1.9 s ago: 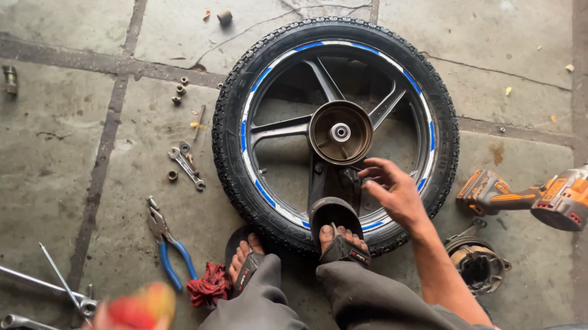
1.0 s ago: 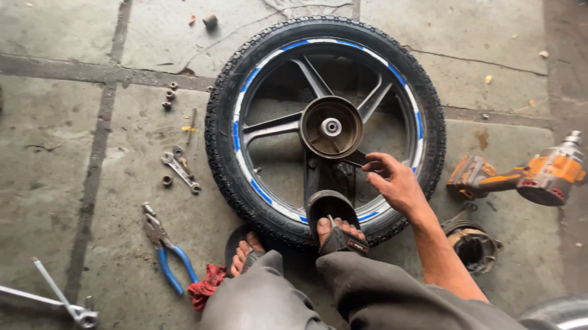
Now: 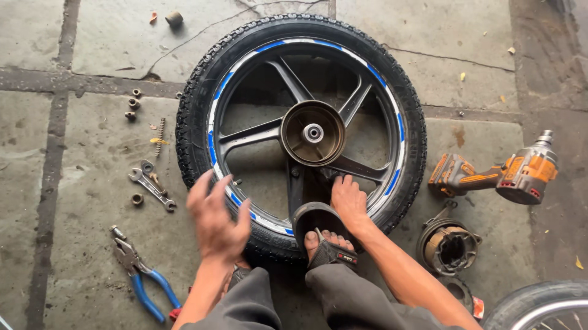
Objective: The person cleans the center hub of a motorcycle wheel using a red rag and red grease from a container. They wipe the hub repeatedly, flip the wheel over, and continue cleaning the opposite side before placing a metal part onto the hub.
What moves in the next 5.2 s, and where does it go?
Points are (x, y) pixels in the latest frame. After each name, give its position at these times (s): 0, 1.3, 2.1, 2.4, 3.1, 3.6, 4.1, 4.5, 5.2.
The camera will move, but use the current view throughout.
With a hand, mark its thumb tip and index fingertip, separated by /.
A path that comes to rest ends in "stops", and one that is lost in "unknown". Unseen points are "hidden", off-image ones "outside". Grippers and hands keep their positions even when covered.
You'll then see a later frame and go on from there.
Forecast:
round metal drum brake plate with shoes: (449, 247) (449, 247) (449, 247) (449, 247) (449, 247) (449, 247) (449, 247) (455, 254) (457, 264)
small dark abrasive strip: hidden (328, 133) (320, 130) (319, 131) (386, 201) hidden hidden hidden hidden
left hand: (245, 206)/(224, 181) (270, 190)/(261, 172) (271, 190)/(262, 171) (271, 191)/(261, 172) (270, 191)/(261, 171) (264, 197)/(253, 177) (265, 205)/(254, 184) stops
right hand: (337, 191)/(340, 183) (331, 132)/(332, 131) (327, 130)/(326, 129) (328, 133)/(326, 133) (380, 204)/(384, 202) (420, 264)/(458, 252) (449, 273)/(474, 264) (458, 228)/(442, 211) (455, 236)/(457, 235)

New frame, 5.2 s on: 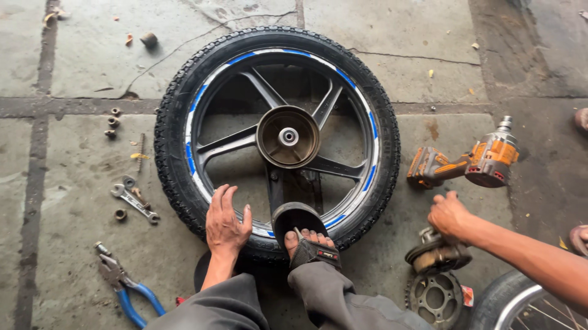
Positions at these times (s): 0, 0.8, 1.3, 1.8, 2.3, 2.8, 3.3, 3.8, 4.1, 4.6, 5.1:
round metal drum brake plate with shoes: (437, 252) (300, 191) (260, 192) (269, 193) (248, 192) (247, 194) (236, 195) (232, 199) (232, 199) (238, 196) (248, 188)
left hand: (247, 208)/(233, 187) (253, 181)/(271, 177) (209, 184)/(250, 171) (215, 189)/(236, 174) (205, 319)/(172, 311) (178, 324)/(152, 307) (249, 212)/(231, 176) (227, 225)/(205, 192) (213, 230)/(187, 199) (230, 200)/(199, 179) (240, 194)/(218, 168)
right hand: (437, 226)/(439, 224) (350, 224)/(343, 225) (309, 187)/(303, 214) (313, 193)/(307, 202) (272, 181)/(280, 187) (316, 186)/(317, 178) (375, 287)/(381, 262) (379, 288)/(381, 279) outside outside/(410, 329) (338, 197)/(341, 192)

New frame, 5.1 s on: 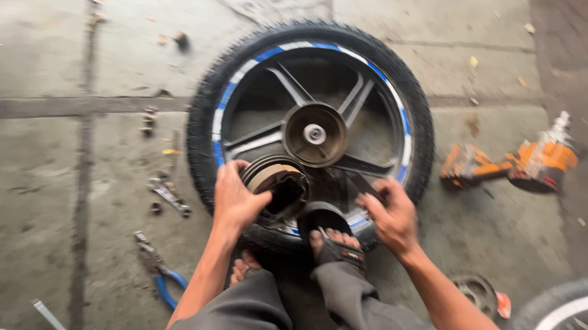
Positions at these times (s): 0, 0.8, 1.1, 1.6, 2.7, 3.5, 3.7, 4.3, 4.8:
round metal drum brake plate with shoes: (276, 186) (286, 182) stops
small dark abrasive strip: (366, 188) (296, 189) (308, 178) (309, 177) hidden (302, 184) (302, 174) (298, 191) (304, 181)
left hand: (267, 192)/(247, 166) (290, 197)/(273, 169) (290, 198)/(274, 170) (288, 199)/(274, 171) (288, 196)/(274, 171) stops
right hand: (368, 198)/(372, 193) (308, 188)/(312, 186) (308, 185)/(314, 185) (306, 188)/(312, 188) (304, 186)/(310, 186) (301, 190)/(307, 189) (301, 191)/(306, 188) (303, 190)/(309, 188) (304, 185)/(310, 183)

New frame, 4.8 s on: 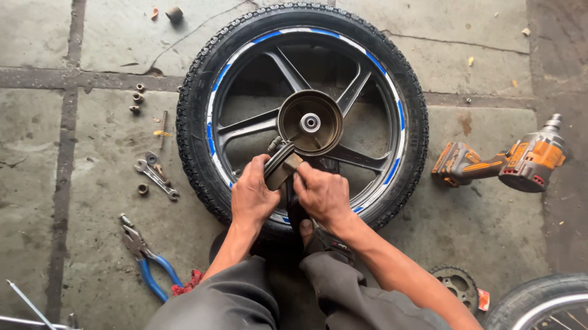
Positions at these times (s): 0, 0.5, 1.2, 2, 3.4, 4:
left hand: (280, 181)/(268, 157) (281, 183)/(267, 158) (283, 183)/(267, 157) (281, 188)/(255, 158) (281, 190)/(269, 165) (283, 190)/(270, 165)
right hand: (296, 172)/(302, 171) (300, 175)/(306, 175) (290, 178)/(297, 179) (282, 190)/(288, 190) (301, 174)/(307, 176) (303, 176)/(309, 178)

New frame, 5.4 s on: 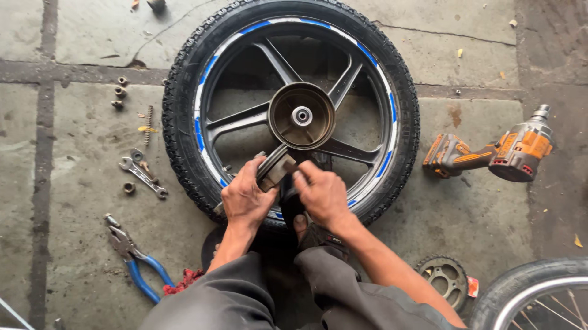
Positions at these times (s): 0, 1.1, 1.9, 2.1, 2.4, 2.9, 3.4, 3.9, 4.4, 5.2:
small dark abrasive strip: (291, 168) (294, 157) (293, 160) (297, 161) (298, 162) (299, 159) (297, 161) (295, 163) (298, 168) (302, 164)

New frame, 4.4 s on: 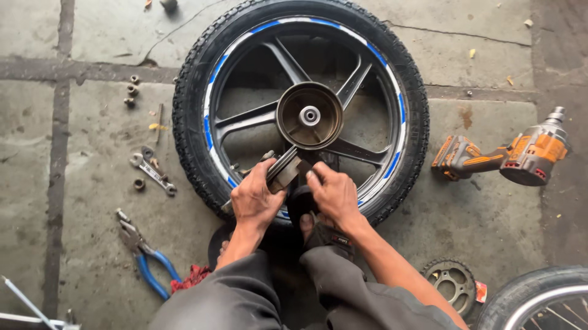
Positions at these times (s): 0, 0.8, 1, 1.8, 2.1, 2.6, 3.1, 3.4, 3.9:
small dark abrasive strip: (305, 168) (309, 164) (308, 162) (308, 164) (297, 170) (303, 167) (302, 173) (296, 170) (289, 180)
right hand: (311, 171)/(315, 172) (312, 170)/(318, 173) (311, 170)/(318, 173) (307, 170)/(312, 174) (304, 171)/(310, 173) (309, 169)/(316, 173) (303, 172)/(309, 174) (302, 170)/(309, 173) (296, 177)/(302, 179)

